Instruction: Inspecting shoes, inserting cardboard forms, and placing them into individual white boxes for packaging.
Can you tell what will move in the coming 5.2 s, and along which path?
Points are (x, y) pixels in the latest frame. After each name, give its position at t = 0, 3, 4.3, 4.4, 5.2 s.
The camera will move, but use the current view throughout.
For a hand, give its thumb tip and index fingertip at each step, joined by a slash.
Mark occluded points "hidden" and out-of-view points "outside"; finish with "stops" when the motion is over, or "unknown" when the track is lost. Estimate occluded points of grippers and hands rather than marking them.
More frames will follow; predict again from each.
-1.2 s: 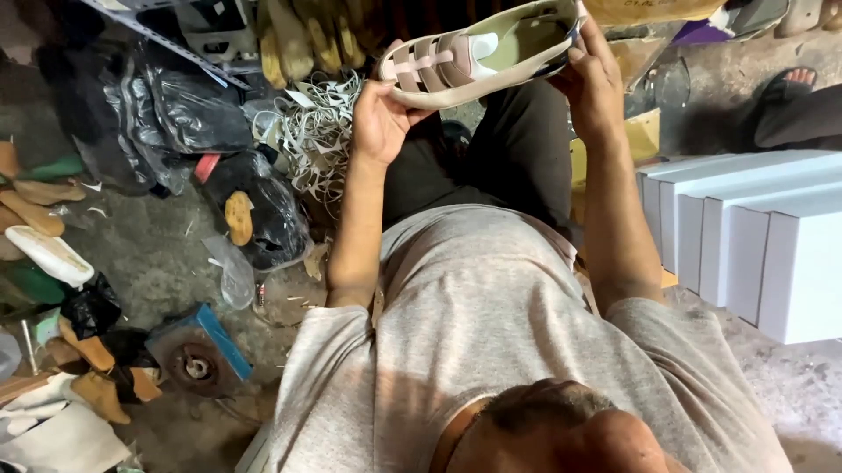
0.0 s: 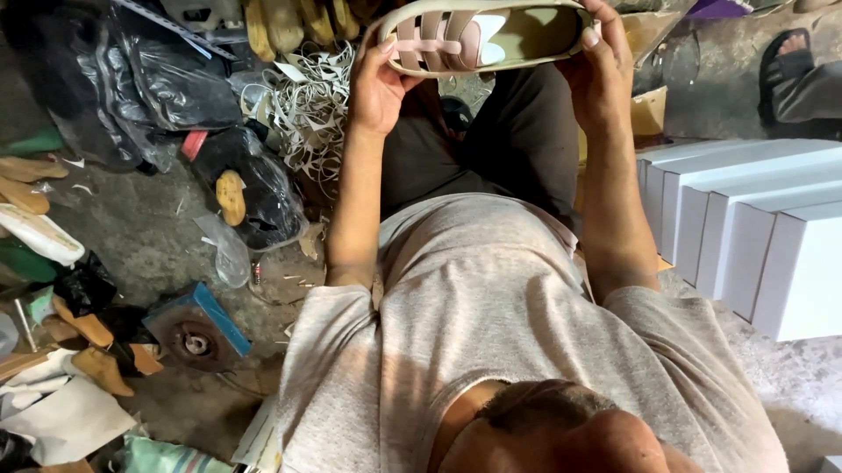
left hand: (393, 43)/(402, 13) (397, 83)/(402, 70) (386, 81)/(363, 25) (385, 79)/(365, 27) (387, 66)/(394, 67)

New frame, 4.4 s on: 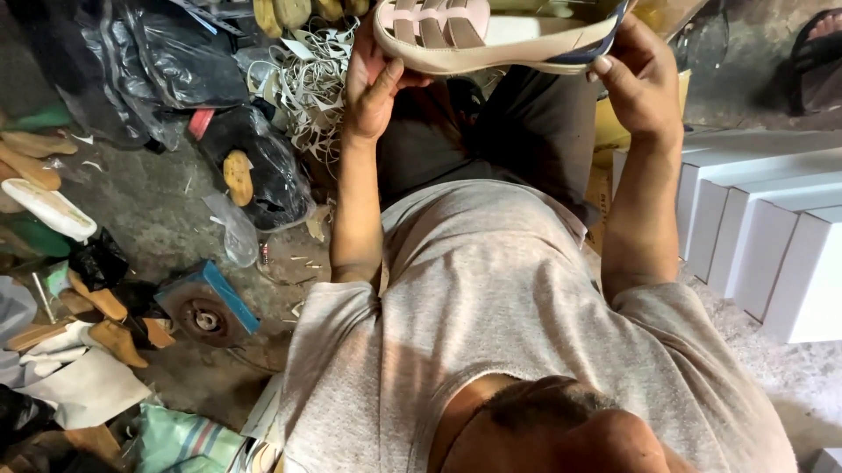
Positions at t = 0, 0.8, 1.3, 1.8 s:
left hand: (399, 66)/(379, 9) (402, 53)/(408, 52) (402, 51)/(404, 51) (409, 72)/(381, 9)
right hand: (597, 61)/(589, 21) (630, 18)/(587, 43) (625, 21)/(587, 47) (592, 56)/(584, 9)

